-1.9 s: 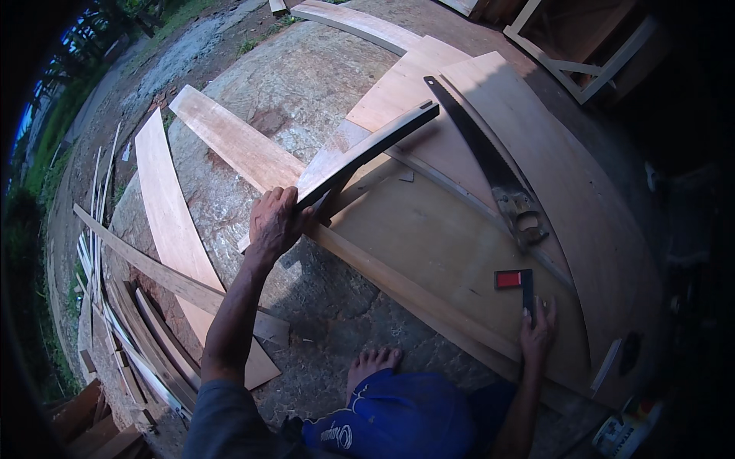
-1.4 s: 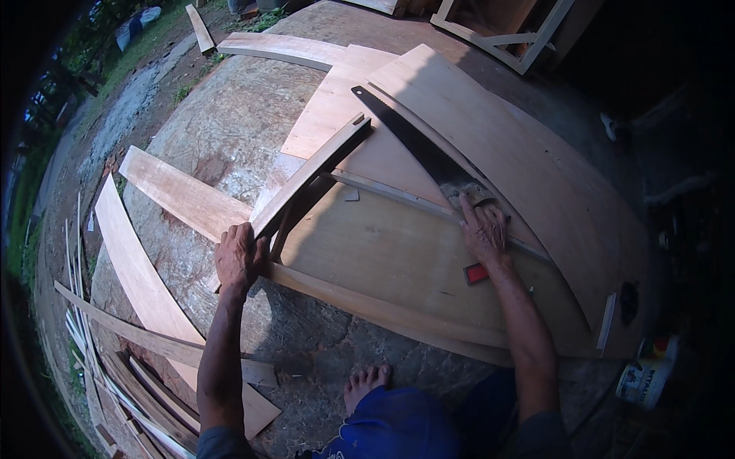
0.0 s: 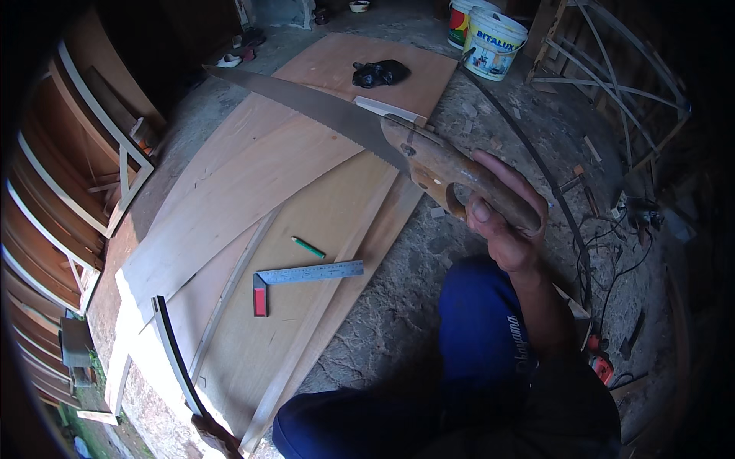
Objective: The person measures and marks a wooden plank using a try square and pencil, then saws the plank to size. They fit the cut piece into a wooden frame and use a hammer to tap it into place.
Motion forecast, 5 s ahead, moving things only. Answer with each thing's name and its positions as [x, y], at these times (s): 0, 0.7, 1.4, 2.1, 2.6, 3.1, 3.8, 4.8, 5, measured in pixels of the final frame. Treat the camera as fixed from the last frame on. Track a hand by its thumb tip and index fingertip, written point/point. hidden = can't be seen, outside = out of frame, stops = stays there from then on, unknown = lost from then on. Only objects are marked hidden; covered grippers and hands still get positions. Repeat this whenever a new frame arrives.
hand saw with wooden handle: [373, 135] [250, 220] [237, 433] [232, 425] [233, 421] [237, 418] [253, 413] [211, 426] [237, 418]
narrow wooden plank: [181, 376] [215, 438] [216, 438] [208, 420] [205, 415] [206, 418] stops
left hand: [201, 410]/[202, 414] outside [223, 450]/[226, 449] [211, 430]/[213, 430] [207, 426]/[213, 430] [207, 428]/[214, 430] stops
right hand: [478, 210]/[477, 159] [396, 229]/[383, 209] [273, 428]/[249, 411] [276, 422]/[253, 406] [279, 419]/[255, 402] [288, 415]/[269, 398] [306, 399]/[281, 386] [251, 421]/[230, 409] [282, 410]/[260, 396]

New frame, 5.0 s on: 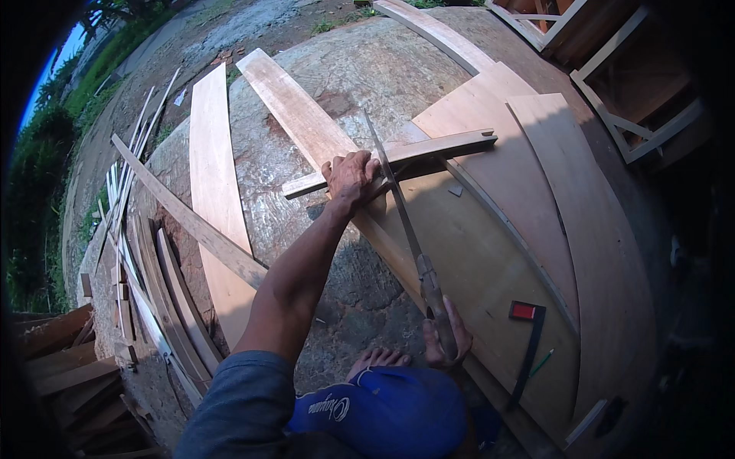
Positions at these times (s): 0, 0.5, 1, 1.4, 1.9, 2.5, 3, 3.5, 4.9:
hand saw with wooden handle: [411, 235] [408, 226] [403, 208] [405, 182] [413, 232] [400, 181] [370, 184] [384, 200] [361, 198]
narrow wooden plank: [388, 156] [389, 157] [392, 157] [400, 155] [397, 159] [398, 157] [356, 165] [347, 177] [339, 181]
left hand: [377, 162]/[370, 159] [377, 162]/[370, 161] [378, 161]/[372, 159] [380, 163]/[374, 161] [386, 168]/[377, 163] [385, 166]/[377, 163] [342, 176]/[333, 173] [334, 199]/[325, 199] [325, 190]/[320, 196]
right hand: [423, 321]/[446, 297] [421, 312]/[440, 291] [417, 297]/[434, 272] [414, 262]/[432, 235] [421, 322]/[440, 299] [409, 250]/[426, 226] [403, 239]/[410, 213] [418, 237]/[418, 207] [400, 252]/[404, 219]

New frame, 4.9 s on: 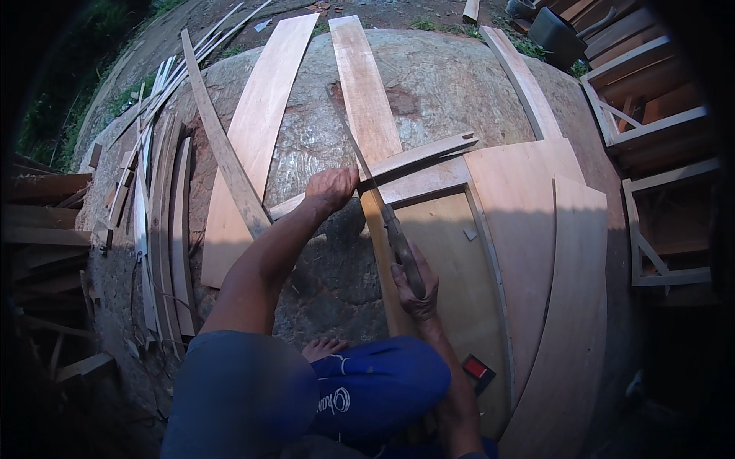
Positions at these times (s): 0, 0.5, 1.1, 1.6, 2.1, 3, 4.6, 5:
hand saw with wooden handle: [382, 201] [389, 224] [381, 202] [380, 208] [361, 197] [444, 177] [483, 194] [465, 260]
narrow wooden plank: [370, 173] [363, 175] [368, 174] [373, 182] [361, 177] [440, 161] [479, 161] [473, 154]
left hand: [353, 176]/[346, 178] [347, 172]/[337, 181] [349, 176]/[343, 177] [356, 187]/[350, 186] [350, 177]/[341, 182] [435, 148]/[422, 152] [464, 153]/[457, 150] [457, 148]/[451, 143]
right hand: [393, 264]/[411, 237] [404, 294]/[421, 267] [397, 274]/[413, 245] [395, 266]/[410, 239] [379, 262]/[393, 238] [436, 237]/[459, 222] [466, 252]/[489, 236] [445, 333]/[470, 318]

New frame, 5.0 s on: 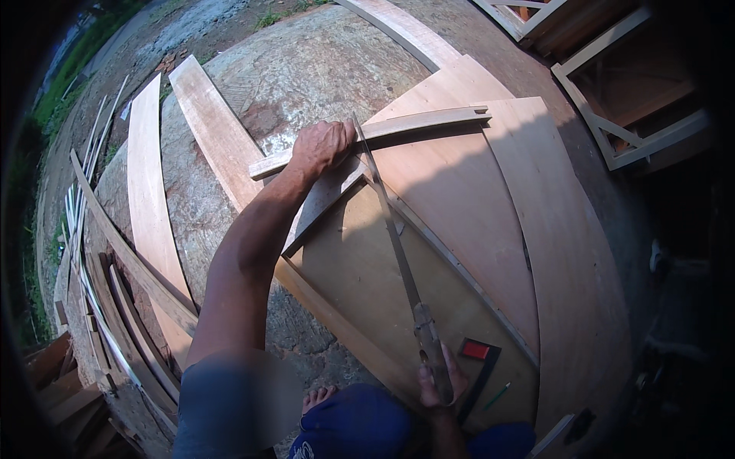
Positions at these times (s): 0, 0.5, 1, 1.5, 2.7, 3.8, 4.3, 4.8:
hand saw with wooden handle: [404, 266] [404, 261] [404, 261] [402, 254] [345, 292] [329, 307] [331, 315] [445, 251]
narrow wooden plank: [367, 133] [370, 131] [370, 132] [369, 129] [308, 161] [312, 168] [303, 170] [281, 214]
left hand: [346, 137]/[337, 135] [345, 136]/[336, 135] [346, 135]/[339, 136] [345, 134]/[337, 137] [282, 168]/[275, 164] [287, 177]/[281, 184] [281, 174]/[278, 185] [282, 174]/[282, 185]
right hand: [416, 355]/[437, 328] [420, 354]/[440, 329] [417, 350]/[437, 325] [413, 343]/[435, 319] [368, 369]/[384, 341] [356, 383]/[367, 360] [354, 378]/[368, 353] [441, 349]/[442, 337]

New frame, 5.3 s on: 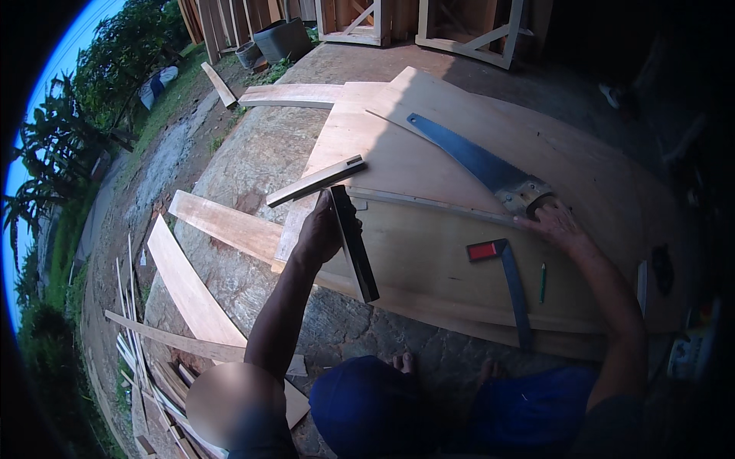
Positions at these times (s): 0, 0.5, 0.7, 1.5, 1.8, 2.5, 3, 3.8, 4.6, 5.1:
narrow wooden plank: [354, 243] [421, 231] [427, 213] [384, 217] [345, 212] [360, 232] [333, 225] [352, 230] stops
notched wooden offcut: [316, 181] [316, 181] [316, 181] [316, 181] [316, 181] [316, 181] [316, 181] [311, 183] [233, 307] [233, 307]
left hand: [329, 191]/[347, 194] [417, 172]/[399, 175] [427, 161]/[419, 169] [397, 232]/[379, 226] [360, 217]/[351, 224] [359, 247]/[348, 241] [339, 240]/[334, 239] [354, 245]/[345, 240] [353, 241]/[351, 237] [353, 237]/[349, 237]
right hand: [538, 226]/[516, 222] [435, 226]/[418, 222] [440, 211]/[421, 212] [395, 225]/[386, 229] [455, 242]/[452, 226] [495, 243]/[489, 232] [372, 221]/[365, 214] [354, 180]/[351, 160] [359, 245]/[369, 231] [339, 263]/[344, 242]

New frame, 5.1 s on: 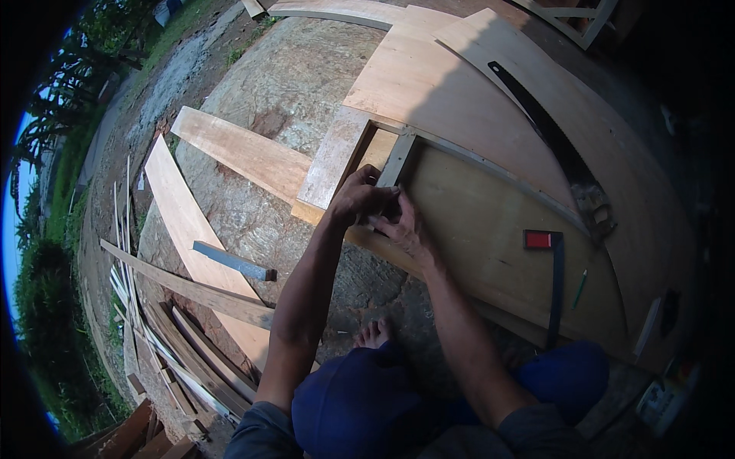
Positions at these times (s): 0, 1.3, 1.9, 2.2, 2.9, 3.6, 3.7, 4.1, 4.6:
narrow wooden plank: [393, 170] [385, 177] [387, 179] [385, 174] [379, 176] stops
left hand: [395, 186]/[388, 184] [358, 231]/[353, 225] [355, 233]/[354, 227] [349, 226]/[351, 221] [323, 200]/[321, 209] [324, 216]/[318, 221] [330, 220]/[328, 222] [349, 231]/[351, 222] [347, 226]/[348, 224]
right hand: [374, 215]/[382, 189] [372, 226]/[393, 184] [379, 238]/[380, 205] [379, 231]/[374, 202] [579, 390]/[589, 380] [553, 391]/[564, 388] [576, 367]/[587, 361] [571, 277]/[574, 257] [495, 285]/[483, 272]

